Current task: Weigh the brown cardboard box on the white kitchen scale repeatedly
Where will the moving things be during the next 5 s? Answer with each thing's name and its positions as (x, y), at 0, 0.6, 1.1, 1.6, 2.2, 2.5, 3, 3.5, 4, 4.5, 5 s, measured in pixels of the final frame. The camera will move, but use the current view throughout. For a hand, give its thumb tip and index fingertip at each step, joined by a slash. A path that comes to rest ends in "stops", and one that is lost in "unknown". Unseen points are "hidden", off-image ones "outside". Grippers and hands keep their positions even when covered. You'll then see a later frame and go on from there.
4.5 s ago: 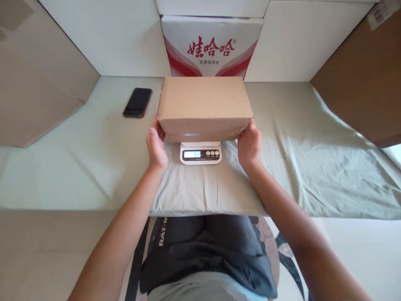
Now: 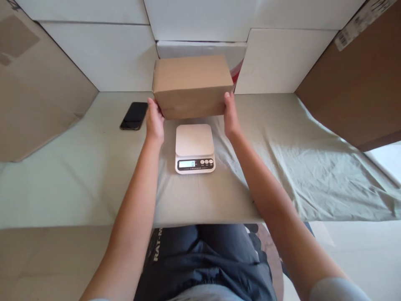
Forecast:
brown cardboard box: (193, 87) (196, 117) (197, 121) stops
left hand: (146, 96)/(167, 95) (147, 144)/(166, 129) (148, 144)/(165, 129) (148, 144)/(164, 129) (144, 143)/(160, 126) (138, 142)/(153, 124) (136, 140)/(153, 124) (136, 140)/(154, 125) (134, 141)/(154, 125) (132, 142)/(155, 124) (130, 142)/(155, 125)

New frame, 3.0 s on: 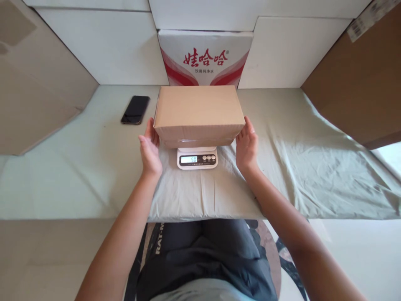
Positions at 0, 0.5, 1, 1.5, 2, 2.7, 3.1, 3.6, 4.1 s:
left hand: (138, 135)/(155, 118) (138, 135)/(156, 119) (136, 135)/(156, 119) (134, 136)/(157, 119) (132, 136)/(157, 120) (133, 137)/(158, 119) (135, 140)/(163, 120) (143, 136)/(166, 123) (145, 136)/(168, 123)
right hand: (251, 128)/(243, 114) (250, 128)/(242, 115) (250, 127)/(241, 114) (251, 127)/(240, 115) (250, 127)/(239, 115) (251, 126)/(238, 114) (248, 127)/(235, 114) (248, 128)/(231, 113) (248, 129)/(230, 113)

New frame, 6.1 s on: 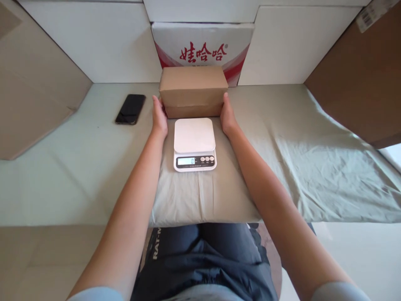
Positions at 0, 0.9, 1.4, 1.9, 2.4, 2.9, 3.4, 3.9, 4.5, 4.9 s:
brown cardboard box: (194, 92) (196, 92) (195, 92) (195, 92) (194, 90) (205, 99) (199, 114) stops
left hand: (149, 93)/(172, 93) (150, 94)/(167, 91) (151, 92)/(170, 90) (152, 92)/(172, 94) (154, 92)/(171, 92) (145, 123)/(173, 112) (140, 142)/(166, 124) (140, 143)/(165, 128) stops

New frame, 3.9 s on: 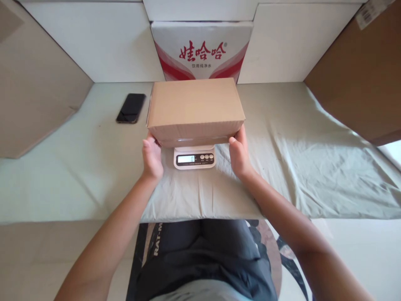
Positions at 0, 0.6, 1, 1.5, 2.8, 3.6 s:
left hand: (139, 140)/(164, 126) (139, 141)/(165, 127) (137, 142)/(166, 125) (133, 142)/(160, 121) (132, 137)/(161, 123) (139, 137)/(165, 125)
right hand: (229, 138)/(227, 114) (228, 138)/(226, 115) (228, 137)/(226, 116) (232, 138)/(235, 112) (239, 132)/(237, 112) (238, 132)/(228, 116)

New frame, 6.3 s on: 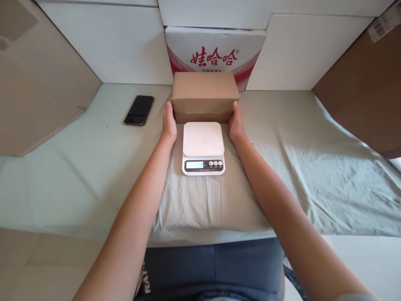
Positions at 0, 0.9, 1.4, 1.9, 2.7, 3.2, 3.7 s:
brown cardboard box: (205, 97) (204, 98) (204, 99) (204, 85) (208, 115) (207, 118) (206, 120)
right hand: (235, 102)/(231, 95) (234, 102)/(230, 95) (234, 102)/(229, 95) (244, 90)/(231, 82) (256, 137)/(246, 115) (254, 136)/(244, 115) (250, 136)/(242, 116)

